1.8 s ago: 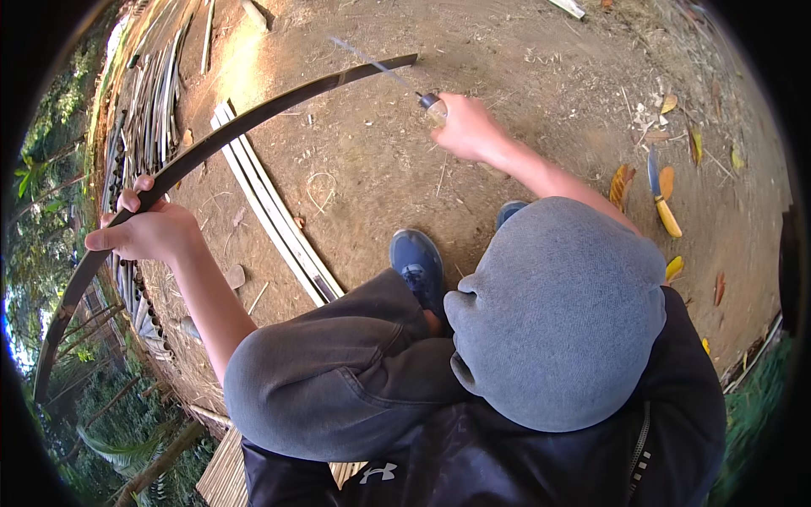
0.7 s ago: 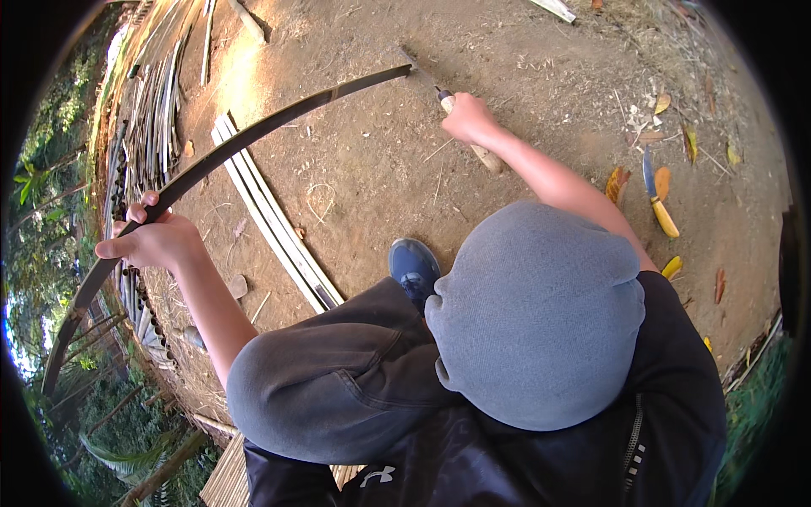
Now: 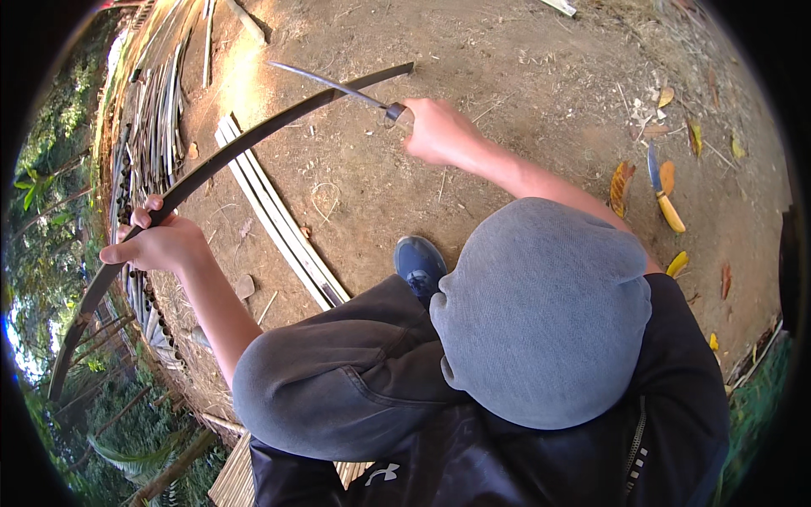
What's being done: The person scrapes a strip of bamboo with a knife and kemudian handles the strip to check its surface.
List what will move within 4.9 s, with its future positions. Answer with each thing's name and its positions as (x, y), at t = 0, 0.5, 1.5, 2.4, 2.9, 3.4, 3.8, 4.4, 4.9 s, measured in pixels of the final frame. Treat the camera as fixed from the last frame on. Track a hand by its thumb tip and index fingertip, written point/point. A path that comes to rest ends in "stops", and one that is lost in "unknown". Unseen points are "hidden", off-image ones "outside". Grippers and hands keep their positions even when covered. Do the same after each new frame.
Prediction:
large knife with wooden handle: (370, 100) (364, 97) (392, 85) (375, 108) (407, 96) (420, 81) (404, 82) (370, 85) (374, 89)
left hand: (102, 272)/(129, 228) (108, 273)/(134, 235) (104, 273)/(130, 231) (102, 250)/(129, 223) (107, 245)/(133, 229) (109, 226)/(131, 221) (110, 230)/(130, 224) (124, 232)/(141, 226) (117, 234)/(137, 226)
right hand: (418, 138)/(416, 132) (407, 133)/(397, 122) (430, 117)/(426, 110) (417, 140)/(417, 129) (436, 138)/(435, 130) (440, 116)/(440, 113) (433, 117)/(432, 114) (408, 120)/(405, 114) (410, 121)/(412, 118)

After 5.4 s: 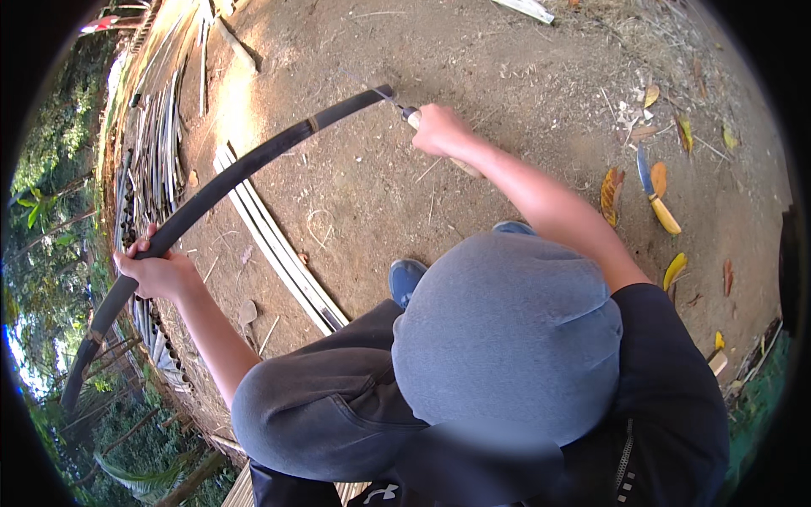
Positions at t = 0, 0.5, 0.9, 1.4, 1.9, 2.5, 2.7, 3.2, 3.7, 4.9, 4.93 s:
large knife with wooden handle: (398, 108) (347, 135) (335, 130) (372, 119) (409, 100) (408, 97) (402, 103) (396, 96) (415, 99) (321, 139) (326, 135)
right hand: (428, 138)/(429, 130) (399, 169)/(397, 160) (384, 168)/(381, 156) (413, 153)/(412, 147) (434, 131)/(432, 129) (431, 128)/(432, 124) (431, 140)/(433, 136) (422, 133)/(423, 127) (435, 133)/(436, 128) (371, 165)/(371, 158) (376, 159)/(377, 152)

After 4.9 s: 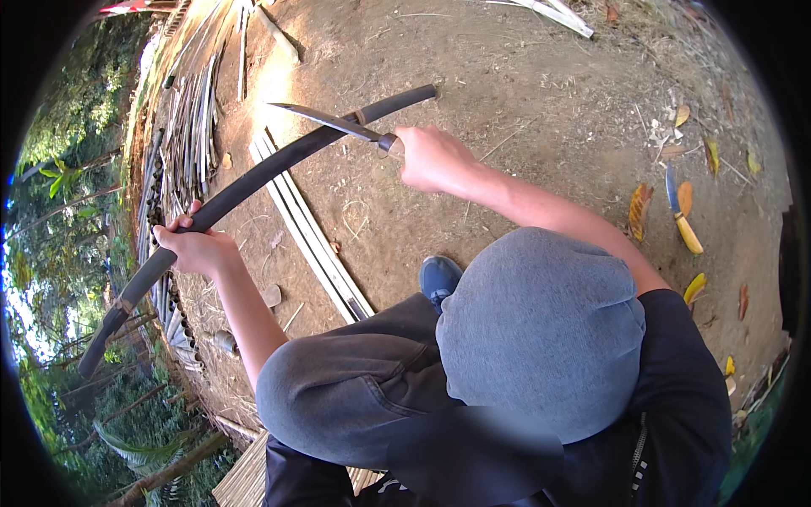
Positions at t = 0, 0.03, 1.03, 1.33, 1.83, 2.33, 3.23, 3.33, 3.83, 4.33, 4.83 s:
long bamboo strip with dark outer skin: (246, 185) (244, 186) (224, 198) (223, 178) (231, 171) (244, 174) (252, 168) (250, 167) (254, 167) (250, 174) (255, 167)
large knife with wooden handle: (364, 133) (369, 130) (419, 112) (423, 120) (422, 126) (414, 128) (424, 109) (416, 114) (433, 103) (412, 117) (440, 97)
left hand: (155, 228)/(177, 226) (154, 228)/(176, 226) (146, 232)/(174, 222) (151, 239)/(165, 197) (144, 253)/(160, 207) (143, 247)/(176, 221) (157, 231)/(179, 221) (155, 231)/(178, 219) (153, 230)/(177, 218) (156, 235)/(180, 228) (158, 232)/(181, 227)
right hand: (412, 162)/(412, 155) (417, 157)/(417, 151) (446, 153)/(450, 146) (443, 163)/(451, 157) (445, 168)/(449, 159) (439, 166)/(440, 154) (454, 144)/(452, 136) (452, 145)/(450, 136) (455, 143)/(451, 134) (443, 151)/(440, 142) (460, 134)/(460, 130)

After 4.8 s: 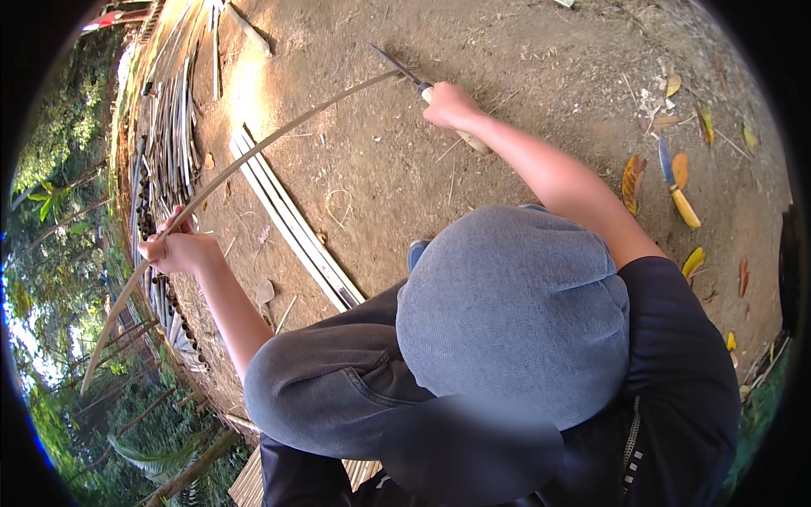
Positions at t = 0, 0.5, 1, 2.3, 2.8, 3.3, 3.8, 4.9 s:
long bamboo strip with dark outer skin: (228, 171) (227, 180) (223, 184) (231, 185) (231, 183) (231, 183) (231, 183) (222, 193)
large knife with wooden handle: (413, 79) (431, 86) (450, 119) (414, 86) (417, 85) (402, 90) (422, 88) (374, 113)
left hand: (141, 248)/(163, 241) (146, 239)/(162, 236) (149, 235)/(161, 235) (164, 242)/(173, 244) stops
right hand: (438, 114)/(437, 110) (450, 123)/(453, 121) (467, 158)/(470, 154) (443, 119)/(443, 113) (444, 119)/(446, 113) (435, 126)/(436, 117) (447, 128)/(448, 120) (401, 153)/(401, 144)

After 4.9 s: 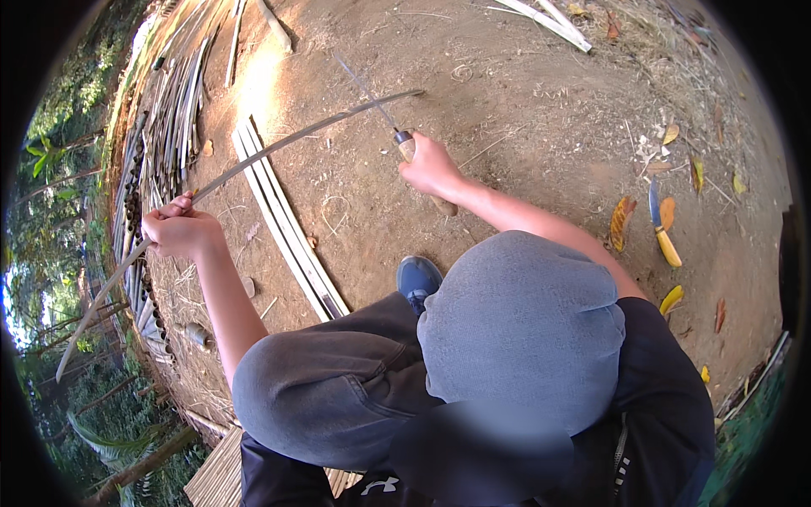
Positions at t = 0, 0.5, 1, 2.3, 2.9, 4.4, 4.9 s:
long bamboo strip with dark outer skin: (231, 174) (236, 169) (235, 171) (222, 170) (224, 165) (188, 187) (177, 212)
large knife with wooden handle: (390, 123) (403, 119) (421, 111) (376, 107) (397, 118) (450, 88) (481, 138)
left hand: (157, 210)/(165, 220) (158, 208)/(166, 222) (157, 210)/(165, 221) (138, 200)/(161, 201) (138, 197)/(162, 196) (135, 201)/(162, 193) (116, 227)/(131, 212)
right hand: (410, 166)/(411, 157) (423, 157)/(424, 146) (437, 149)/(441, 142) (408, 153)/(405, 145) (425, 157)/(422, 147) (475, 126)/(476, 124) (509, 173)/(517, 151)

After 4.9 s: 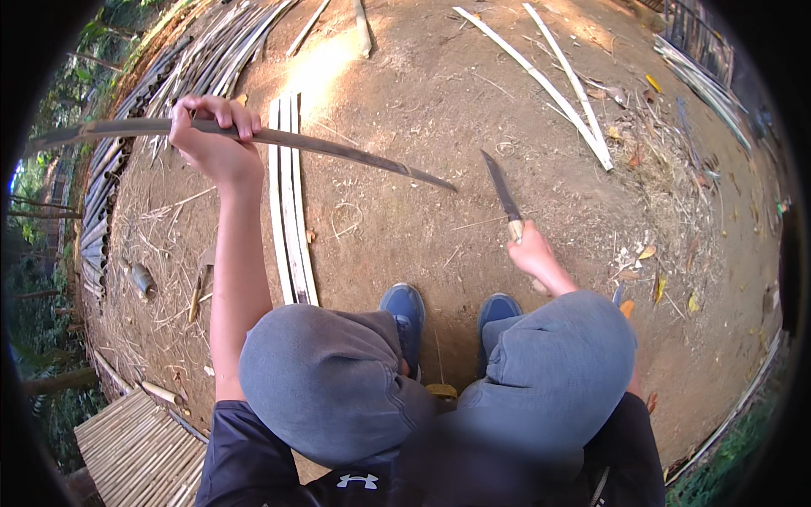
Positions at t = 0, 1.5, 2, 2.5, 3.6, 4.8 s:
long bamboo strip with dark outer skin: (253, 134) (409, 74) (440, 94) (379, 94) (269, 135) (240, 131)
large knife with wooden handle: (509, 208) (486, 249) (486, 249) (486, 249) (493, 245) (512, 124)
left hand: (184, 105)/(207, 102) (350, 82)/(349, 69) (381, 108)/(382, 91) (392, 119)/(385, 119) (269, 101)/(298, 131) (162, 112)/(188, 154)
right hand: (514, 243)/(525, 228) (398, 89)/(406, 66) (429, 98)/(433, 95) (404, 67)/(404, 71) (499, 234)/(514, 224) (513, 184)/(527, 180)

